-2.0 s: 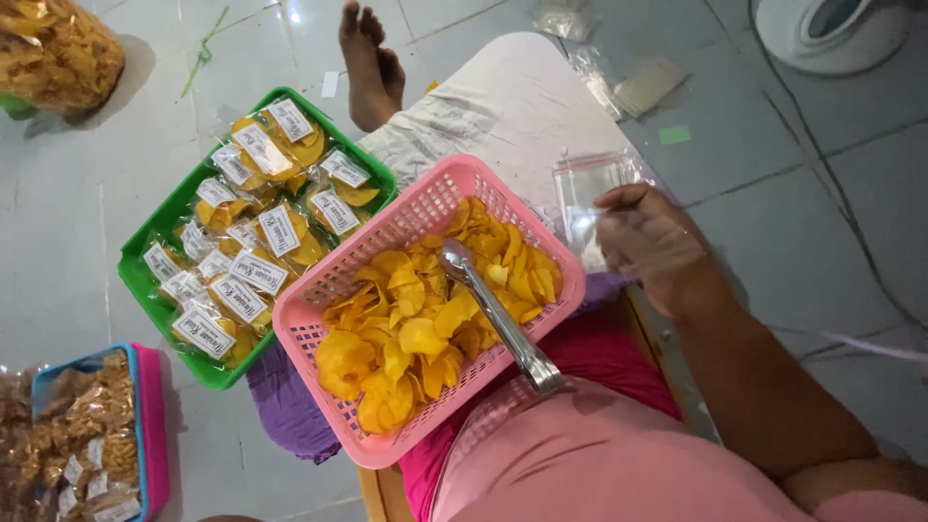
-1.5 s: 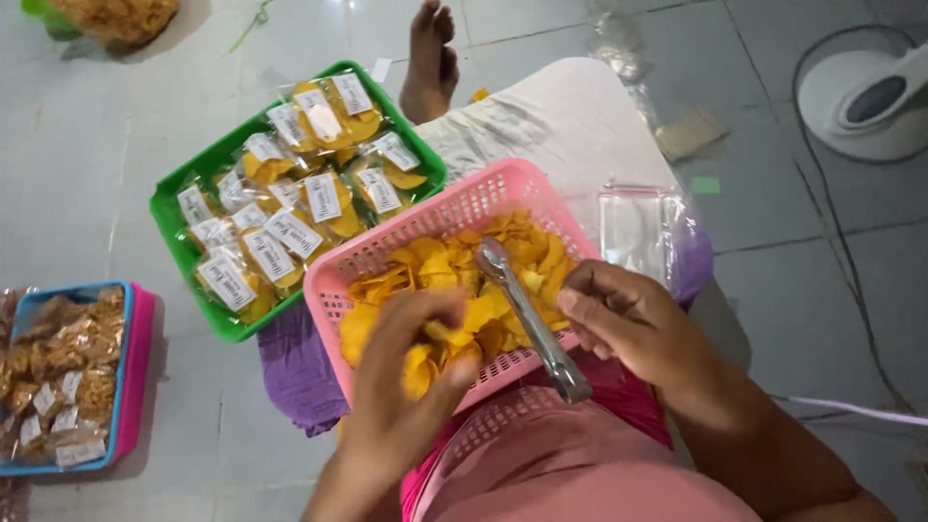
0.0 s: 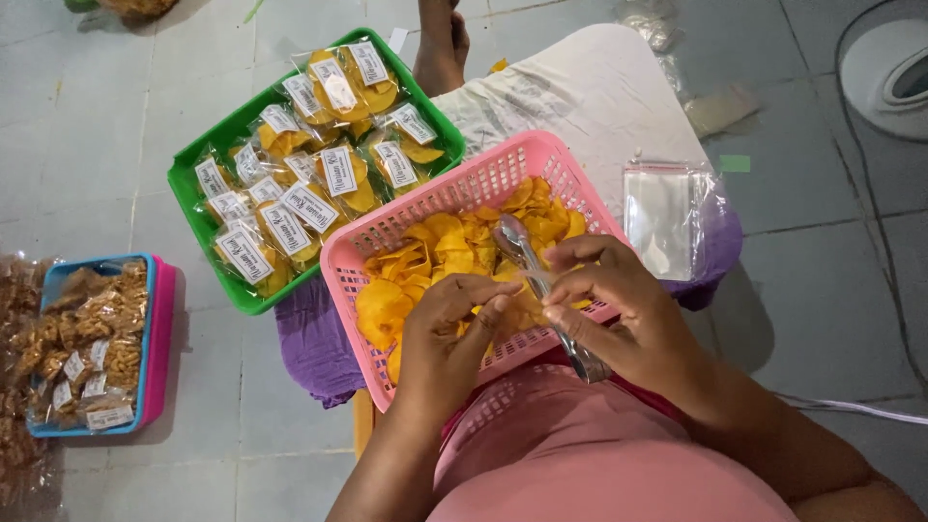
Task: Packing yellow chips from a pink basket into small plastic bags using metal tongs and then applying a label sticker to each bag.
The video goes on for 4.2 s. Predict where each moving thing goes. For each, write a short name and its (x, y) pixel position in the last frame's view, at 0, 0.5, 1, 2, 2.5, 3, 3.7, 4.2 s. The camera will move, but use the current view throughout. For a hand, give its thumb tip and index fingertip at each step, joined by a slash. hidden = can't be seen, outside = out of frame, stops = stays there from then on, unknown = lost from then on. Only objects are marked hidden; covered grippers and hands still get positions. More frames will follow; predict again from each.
metal tongs: (548, 294) (548, 294) (548, 294) (548, 294) (548, 294) (548, 294) (536, 300) (639, 304)
small clear plastic bag: (522, 297) (523, 309) (504, 316) (485, 293) (478, 298) (467, 296) (383, 294) (396, 288)
left hand: (507, 306)/(516, 292) (513, 324)/(517, 310) (489, 304)/(475, 280) (471, 288)/(478, 275) (429, 291)/(430, 238) (422, 292)/(432, 235) (331, 285)/(330, 250) (340, 282)/(345, 246)
right hand: (555, 321)/(551, 307) (557, 338)/(543, 327) (572, 321)/(542, 335) (543, 341)/(517, 290) (527, 338)/(497, 324) (538, 327)/(501, 300) (569, 393)/(547, 345) (685, 368)/(693, 322)

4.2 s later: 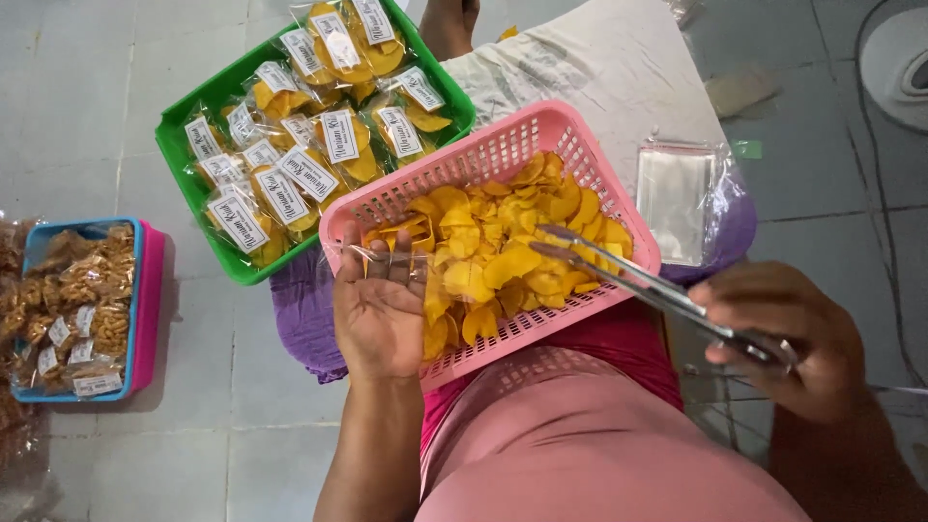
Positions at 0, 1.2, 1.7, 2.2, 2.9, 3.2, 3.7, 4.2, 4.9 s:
metal tongs: (660, 294) (691, 238) (652, 224) (687, 250) (631, 246) (598, 250) (562, 261) (647, 218) (596, 229)
small clear plastic bag: (403, 270) (399, 269) (400, 268) (411, 271) (434, 273) (446, 277) (446, 279) (413, 243) (420, 243)
yellow chip: hidden (552, 268) (552, 269) (527, 288) (482, 285) (448, 275) (402, 269) (377, 263) (378, 265)
left hand: (345, 261)/(350, 223) (349, 259)/(355, 222) (349, 261)/(356, 222) (356, 259)/(364, 218) (396, 254)/(408, 206) (415, 262)/(427, 203) (435, 276)/(458, 218) (369, 252)/(387, 200) (365, 256)/(387, 208)
right hand: (702, 361)/(715, 315) (765, 250)/(777, 217) (728, 224)/(729, 202) (786, 217)/(767, 208) (728, 213)/(716, 201) (699, 228)/(684, 214) (659, 247)/(641, 231) (760, 234)/(758, 207) (626, 276)/(623, 243)

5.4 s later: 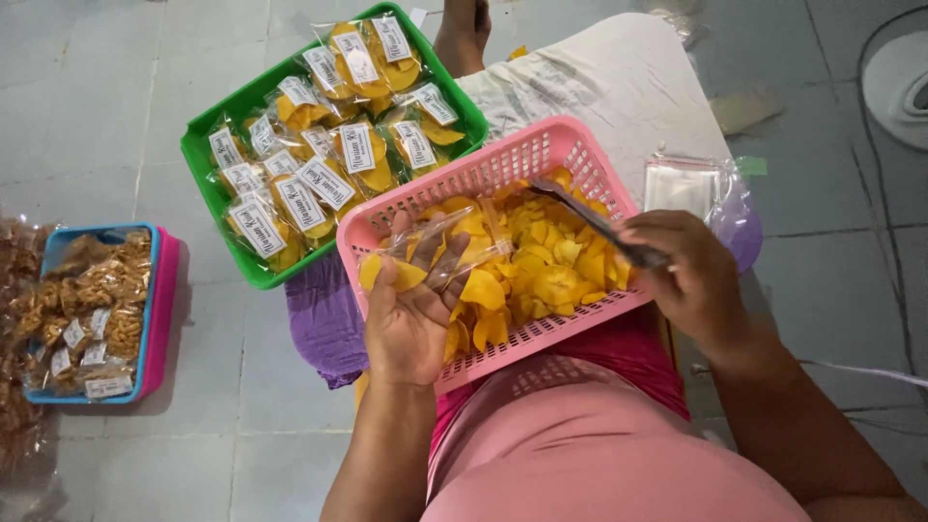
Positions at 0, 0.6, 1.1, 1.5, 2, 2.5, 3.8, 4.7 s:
metal tongs: (597, 223) (715, 215) (659, 225) (626, 231) (605, 234) (617, 240) (617, 257) (608, 224)
small clear plastic bag: (434, 249) (449, 267) (452, 280) (452, 280) (453, 273) (444, 256) (427, 235) (436, 235)
yellow chip: (392, 273) (405, 272) (412, 273) (408, 271) (409, 259) (406, 254) (386, 254) (392, 252)
yellow chip: hidden (538, 247) (440, 282) (446, 286) (441, 279) (435, 261) (413, 248) (421, 245)
left hand: (385, 259)/(404, 214) (416, 263)/(435, 215) (451, 283)/(477, 229) (413, 273)/(466, 224) (422, 265)/(425, 214) (402, 250)/(416, 209) (369, 250)/(391, 225) (368, 249)/(397, 224)
right hand: (629, 261)/(635, 233) (818, 197)/(822, 181) (749, 186)/(744, 172) (712, 203)/(717, 187) (689, 211)/(691, 197) (705, 249)/(721, 214) (643, 302)/(652, 273) (632, 259)/(632, 235)

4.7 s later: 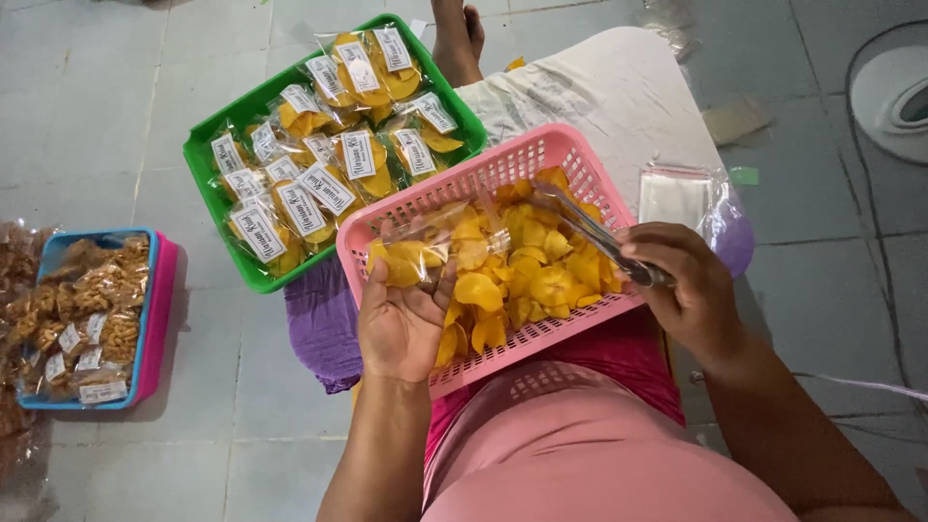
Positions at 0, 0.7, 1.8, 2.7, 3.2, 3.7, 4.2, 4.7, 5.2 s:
metal tongs: (600, 236) (636, 266) (677, 239) (674, 240) (745, 218) (701, 219) (665, 207) (644, 208) (704, 212)
small clear plastic bag: (435, 246) (432, 246) (436, 250) (436, 250) (443, 260) (454, 272) (462, 277) (463, 271) (452, 257)
yellow chip: (393, 262) (390, 263) (394, 264) (393, 264) (396, 269) (411, 267) (418, 268) (419, 265) (406, 266)
yellow chip: (420, 257) (418, 257) (422, 258) (422, 260) (427, 265) (447, 272) (457, 279) (457, 274) (439, 262)
large round yellow chip: hidden hidden (529, 220) (524, 224) (581, 242) (557, 278) (526, 280) (511, 268) (494, 248)
left hand: (369, 260)/(398, 236) (376, 260)/(391, 224) (380, 263)/(399, 230) (381, 265)/(402, 233) (387, 268)/(407, 232) (412, 275)/(428, 230) (422, 277)/(446, 235) (421, 274)/(439, 228) (402, 269)/(428, 242)
right hand: (624, 270)/(624, 247) (692, 331)/(664, 295) (722, 265)/(752, 236) (728, 259)/(760, 229) (846, 201)/(846, 203) (787, 180)/(788, 187) (745, 167)/(757, 160) (728, 179)/(740, 168) (804, 190)/(809, 188)

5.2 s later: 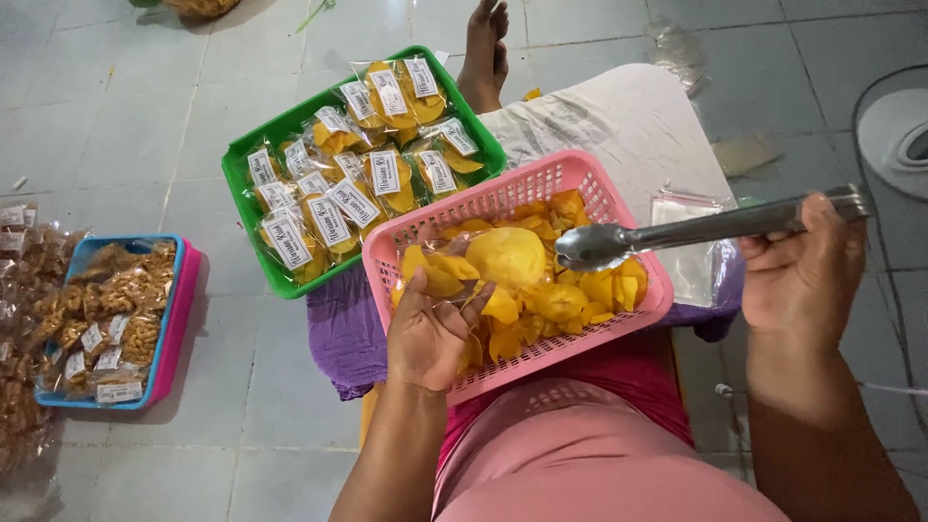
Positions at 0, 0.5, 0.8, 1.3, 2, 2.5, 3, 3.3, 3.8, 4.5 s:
metal tongs: (713, 226) (709, 235) (698, 234) (709, 241) (675, 247) (655, 255) (645, 258) (634, 253) (653, 253) (670, 243)
large round yellow chip: (508, 255) (505, 253) (505, 252) (512, 257) (499, 258) (499, 260) (489, 253) (485, 251) (477, 250) (468, 248)
left hand: (418, 272)/(444, 247) (414, 270)/(441, 245) (415, 270)/(442, 248) (425, 273)/(444, 234) (419, 275)/(448, 245) (426, 273)/(456, 252) (430, 271)/(451, 236) (430, 272)/(453, 247) (419, 269)/(439, 228) (405, 271)/(435, 252)
right hand: (812, 207)/(816, 206) (809, 225)/(808, 215) (794, 227)/(807, 211) (793, 232)/(812, 215) (762, 238)/(778, 226) (741, 254)/(757, 239) (725, 261)/(745, 249) (719, 253)/(733, 238) (739, 259)/(772, 234) (768, 255)/(798, 232)

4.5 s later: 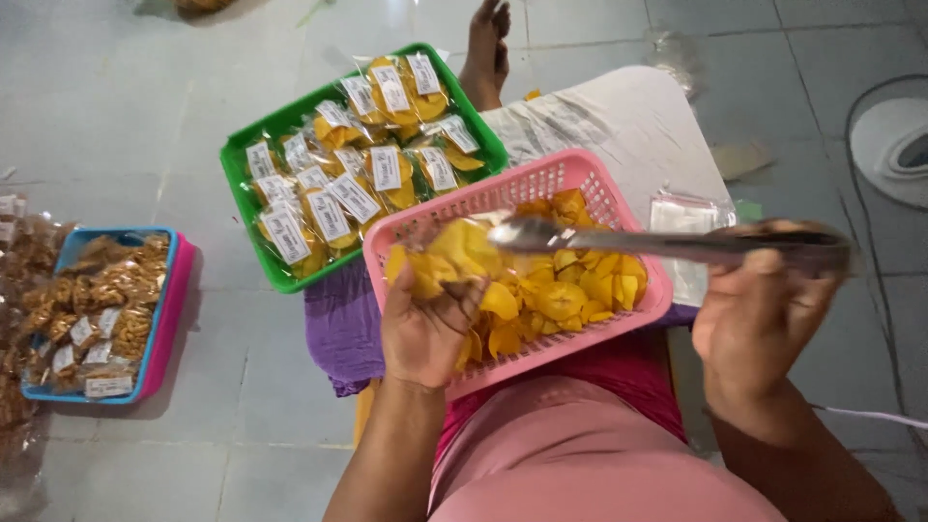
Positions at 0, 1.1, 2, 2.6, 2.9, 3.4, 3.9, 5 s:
metal tongs: (667, 245) (594, 279) (588, 257) (626, 241) (685, 218) (671, 223) (710, 218) (613, 265)
large round yellow chip: (467, 246) (444, 246) (445, 247) (449, 247) (449, 248) (460, 252) (455, 248) (445, 249)
left hand: (403, 268)/(434, 250) (386, 266)/(415, 241) (389, 267)/(416, 244) (397, 268)/(413, 234) (400, 267)/(413, 230) (409, 270)/(431, 242) (401, 271)/(423, 268) (392, 271)/(413, 256)
right hand: (763, 258)/(792, 235) (627, 314)/(628, 296) (618, 286)/(624, 265) (665, 261)/(689, 241) (757, 234)/(781, 220) (761, 239)/(777, 214) (797, 251)/(822, 218) (636, 302)/(647, 283)

